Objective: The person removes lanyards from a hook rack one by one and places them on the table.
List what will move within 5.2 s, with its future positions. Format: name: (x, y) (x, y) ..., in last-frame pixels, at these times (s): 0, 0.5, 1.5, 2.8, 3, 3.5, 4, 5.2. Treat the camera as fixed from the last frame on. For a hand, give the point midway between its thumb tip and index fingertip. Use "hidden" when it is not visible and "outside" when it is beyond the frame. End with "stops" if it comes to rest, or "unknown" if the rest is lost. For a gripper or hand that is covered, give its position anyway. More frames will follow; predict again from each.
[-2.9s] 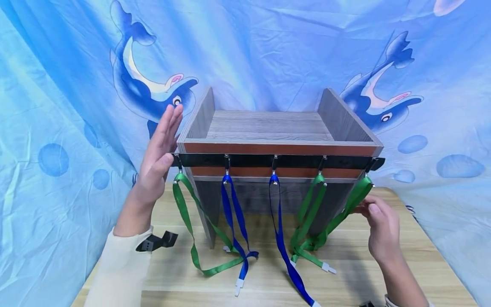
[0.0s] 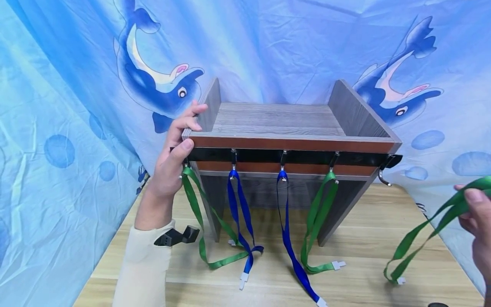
green lanyard: (431, 226) (364, 248) (350, 265) stops
green lanyard: (316, 220) (316, 220) (316, 220) (316, 220) (313, 220) (327, 224) (360, 214) (357, 233)
right hand: (456, 190) (386, 221) (370, 245) (314, 194) (312, 199) (331, 194) (396, 184) (374, 210)

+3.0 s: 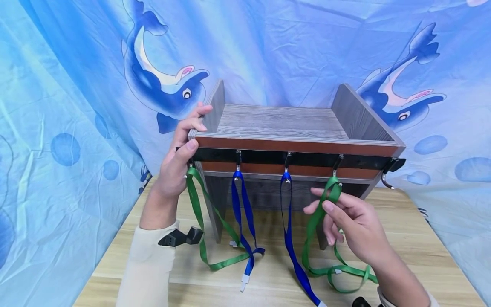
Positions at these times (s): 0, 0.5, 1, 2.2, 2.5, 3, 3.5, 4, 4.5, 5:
green lanyard: (316, 222) (330, 225) (364, 216) (360, 235) (355, 241) (342, 253) stops
blue lanyard: (289, 240) (289, 240) (289, 240) (289, 240) (289, 240) (289, 240) (289, 240) (289, 240) (289, 240) (309, 239)
right hand: (315, 201) (335, 196) (400, 187) (376, 213) (360, 225) (350, 239) (331, 244) (305, 216) (285, 201) (295, 201)

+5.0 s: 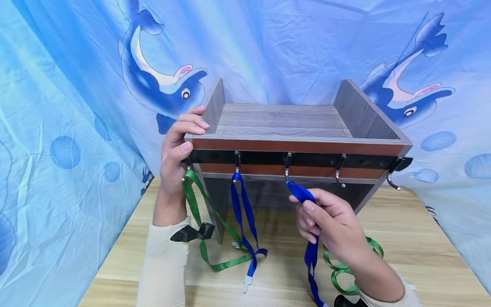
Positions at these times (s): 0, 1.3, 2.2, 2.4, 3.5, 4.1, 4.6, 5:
blue lanyard: (311, 242) (420, 225) (368, 248) (367, 251) (370, 244) stops
right hand: (296, 203) (454, 182) (372, 225) (368, 234) (299, 248) (271, 218) (250, 216) (239, 225)

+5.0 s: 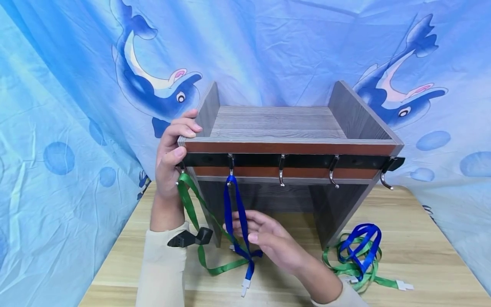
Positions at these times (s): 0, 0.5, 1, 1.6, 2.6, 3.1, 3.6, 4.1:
blue lanyard: (239, 229) (260, 224) (275, 224) (277, 222) (329, 233) (370, 245) (400, 240) (349, 267)
right hand: (235, 228) (257, 236) (265, 227) (271, 213) (320, 211) (378, 214) (403, 206) (380, 219)

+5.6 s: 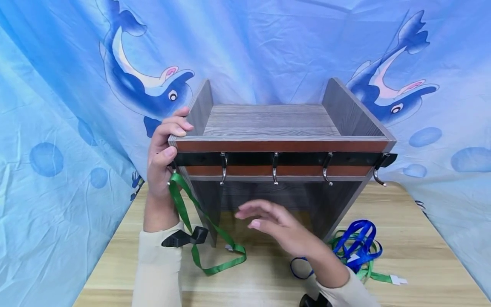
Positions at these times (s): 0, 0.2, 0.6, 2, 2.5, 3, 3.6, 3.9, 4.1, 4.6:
green lanyard: (199, 229) (199, 229) (199, 229) (216, 207) (214, 219) (240, 222) (296, 226) (306, 232) (306, 259) hidden
right hand: (242, 218) (225, 218) (206, 219) (202, 203) (203, 214) (235, 212) (294, 216) (302, 223) (310, 229) unknown

